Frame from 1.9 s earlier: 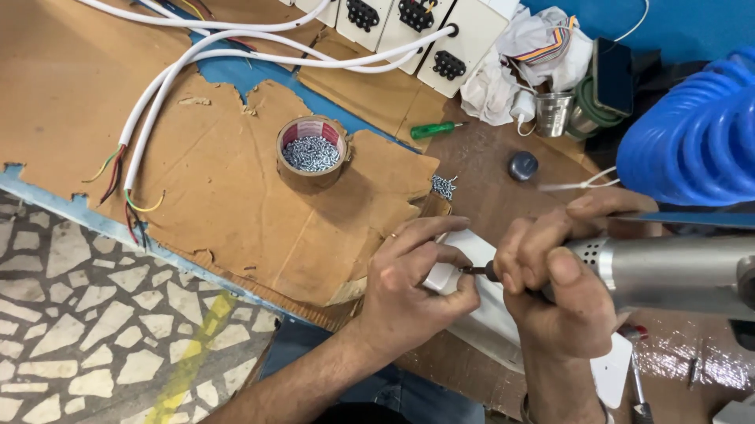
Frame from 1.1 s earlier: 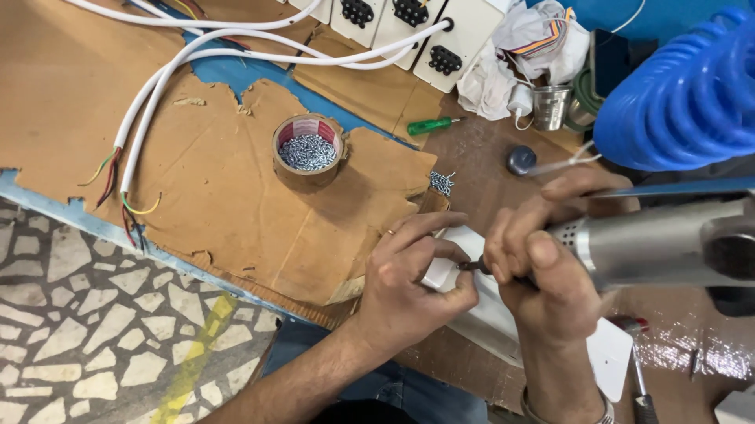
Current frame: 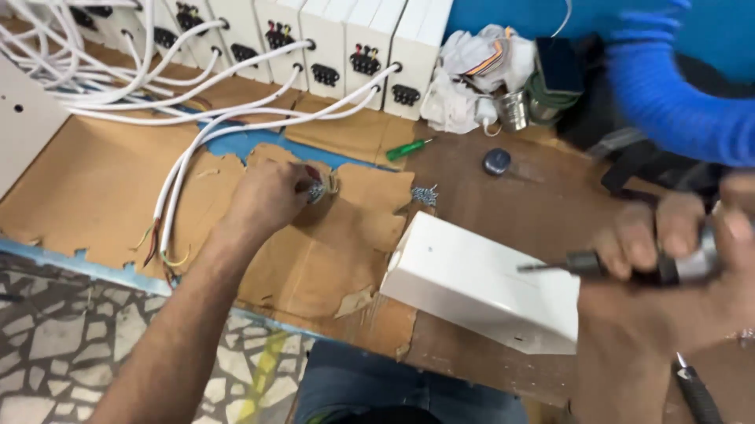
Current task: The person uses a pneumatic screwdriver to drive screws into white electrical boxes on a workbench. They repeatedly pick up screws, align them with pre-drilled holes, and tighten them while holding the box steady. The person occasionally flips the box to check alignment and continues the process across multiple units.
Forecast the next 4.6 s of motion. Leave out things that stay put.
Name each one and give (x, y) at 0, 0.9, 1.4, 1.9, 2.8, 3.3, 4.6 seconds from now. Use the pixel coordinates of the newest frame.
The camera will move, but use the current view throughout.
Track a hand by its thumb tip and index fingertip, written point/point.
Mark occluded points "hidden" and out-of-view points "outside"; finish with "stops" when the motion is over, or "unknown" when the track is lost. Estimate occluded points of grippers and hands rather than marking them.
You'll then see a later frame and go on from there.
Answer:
silver pneumatic screwdriver: (678, 259) outside outside outside outside outside outside
small silver screw: hidden hidden (591, 362) (597, 358) (609, 319) hidden hidden
left hand: (303, 194)/(308, 183) (513, 335)/(525, 313) (576, 362)/(585, 356) (580, 362)/(586, 354) (592, 340)/(608, 279) (589, 329)/(604, 281) (582, 335)/(607, 276)
right hand: (739, 231)/(709, 240) outside outside outside (684, 285)/(716, 251) (669, 304)/(693, 261) (679, 314)/(705, 291)

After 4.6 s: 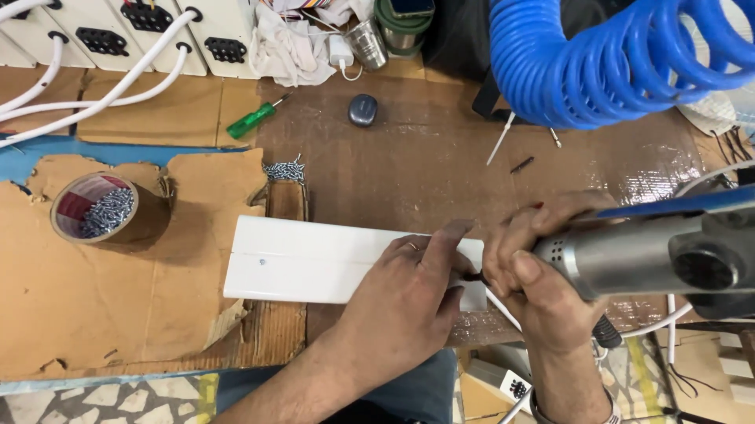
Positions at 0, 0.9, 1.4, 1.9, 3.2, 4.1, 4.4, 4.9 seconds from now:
silver pneumatic screwdriver: (631, 257) (625, 266) (631, 265) (623, 269) (636, 241) (523, 269) stops
white electrical box: (352, 264) (351, 265) (352, 266) (354, 267) (357, 289) (360, 325) (357, 337) (364, 263)
left hand: (452, 295)/(463, 226) (448, 294)/(462, 231) (452, 298)/(462, 232) (447, 295)/(462, 232) (417, 277)/(418, 195) (236, 310)/(252, 297) (256, 336)/(257, 315) (294, 313)/(252, 204)
right hand: (520, 262)/(543, 226) (510, 272)/(536, 232) (519, 272)/(540, 227) (513, 272)/(537, 229) (531, 241)/(591, 192) (468, 289)/(466, 294) (461, 348)/(450, 316) (435, 314)/(460, 244)

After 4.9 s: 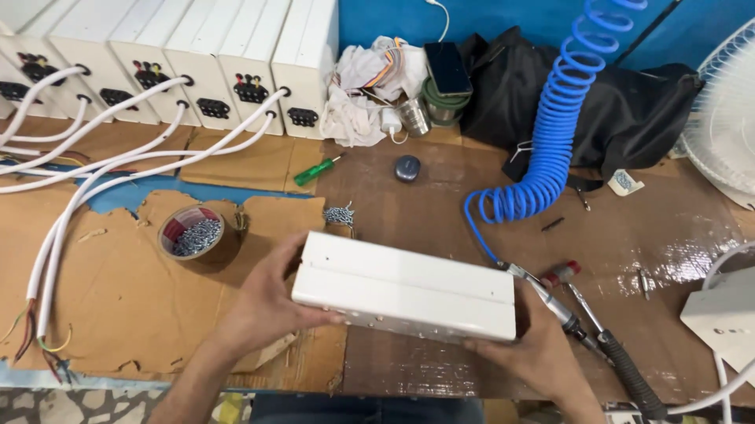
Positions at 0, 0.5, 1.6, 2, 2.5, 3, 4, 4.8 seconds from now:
silver pneumatic screwdriver: (546, 300) (546, 300) (528, 280) (614, 280) (692, 342) (687, 320) (692, 228) (593, 209)
small silver screw: hidden hidden hidden hidden hidden (503, 317) (508, 300) hidden
left hand: (343, 325)/(316, 229) (410, 335)/(403, 234) (405, 335)/(385, 255) (191, 213)/(187, 214) (209, 212)/(202, 201) (488, 323)/(500, 315) (501, 305)/(498, 251) (488, 306)/(485, 250)
right hand: (468, 346)/(494, 282) (455, 345)/(482, 257) (537, 260)/(529, 247) (603, 268)/(585, 256) (744, 318)/(719, 313) (728, 278)/(726, 245) (599, 220)/(626, 189) (511, 226)/(531, 185)

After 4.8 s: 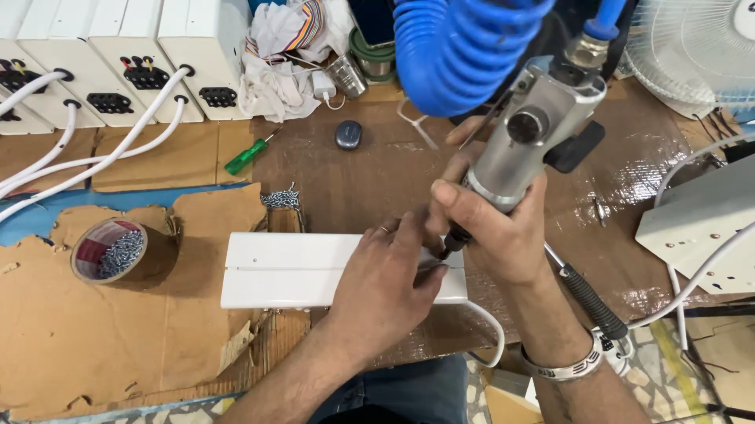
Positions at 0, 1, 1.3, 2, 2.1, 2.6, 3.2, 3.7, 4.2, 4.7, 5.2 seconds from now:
silver pneumatic screwdriver: (519, 153) (532, 178) (549, 178) (577, 190) (552, 192) (528, 189) (586, 177) (585, 243) (522, 209) (548, 217) (635, 280)
white electrical box: (342, 271) (341, 270) (334, 270) (335, 265) (336, 263) (333, 266) (322, 278) (322, 269) stops
left hand: (439, 270)/(427, 214) (426, 257)/(431, 215) (434, 261)/(431, 211) (431, 259)/(428, 207) (425, 258)/(427, 207) (424, 257)/(432, 212) (434, 264)/(431, 236) (324, 163)/(319, 137) (105, 249)/(111, 242) (167, 226)/(166, 217) (402, 283)/(404, 257)
right hand: (441, 187)/(458, 138) (447, 206)/(469, 159) (452, 205)/(474, 161) (471, 200)/(511, 153) (455, 209)/(494, 160) (439, 212)/(470, 162) (560, 173)/(556, 165) (578, 215)/(580, 192) (489, 223)/(487, 195) (520, 221)/(516, 197) (673, 258)/(663, 228)

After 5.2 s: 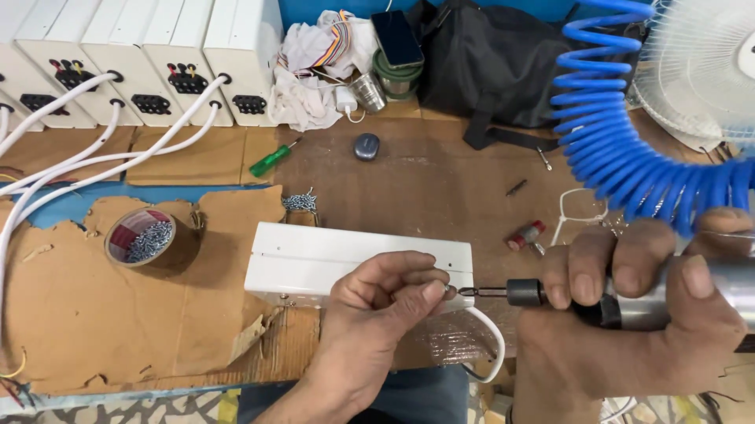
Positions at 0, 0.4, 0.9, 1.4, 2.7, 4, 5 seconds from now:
silver pneumatic screwdriver: (655, 300) (656, 293) (645, 286) (640, 278) (563, 195) (566, 214) (565, 207)
small silver screw: (452, 291) (462, 288) (457, 285) (467, 281) hidden hidden hidden
left hand: (429, 290)/(432, 265) (447, 289)/(441, 251) (440, 290)/(437, 253) (454, 286)/(450, 253) (451, 273)/(446, 236) (434, 268)/(454, 224) (438, 264)/(456, 232)
right hand: (691, 282)/(682, 254) (683, 271)/(676, 240) (670, 263)/(669, 233) (657, 254)/(666, 225) (474, 212)/(500, 173) (479, 229)/(500, 194) (481, 226)/(503, 189)

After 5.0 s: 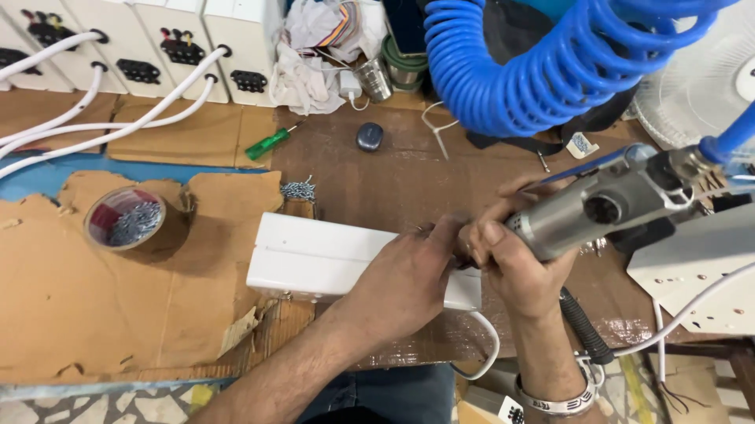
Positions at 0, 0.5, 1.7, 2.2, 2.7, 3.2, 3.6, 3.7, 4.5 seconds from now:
silver pneumatic screwdriver: (578, 214) (529, 219) (496, 216) (471, 217) (458, 217) (434, 195) (412, 162) (397, 156) (332, 129)
white electrical box: (362, 263) (338, 289) (338, 289) (338, 289) (338, 289) (338, 289) (339, 281) (341, 279) (336, 274)
small silver screw: hidden hidden hidden (271, 251) (305, 271) (288, 281) (275, 252) (268, 248) (257, 246)
left hand: (440, 266)/(460, 233) (112, 228)/(101, 231) (151, 226)/(160, 214) (251, 265)/(266, 253) (287, 287)/(299, 268) (291, 291)/(262, 243) (322, 284)/(257, 203) (321, 264)/(272, 212) (291, 246)/(266, 230)
right hand: (490, 230)/(514, 192) (540, 199)/(533, 215) (500, 185)/(485, 198) (456, 188)/(470, 150) (438, 185)/(455, 148) (383, 183)/(405, 143) (358, 155)/(384, 113) (337, 153)/(363, 112) (264, 166)/(281, 129)

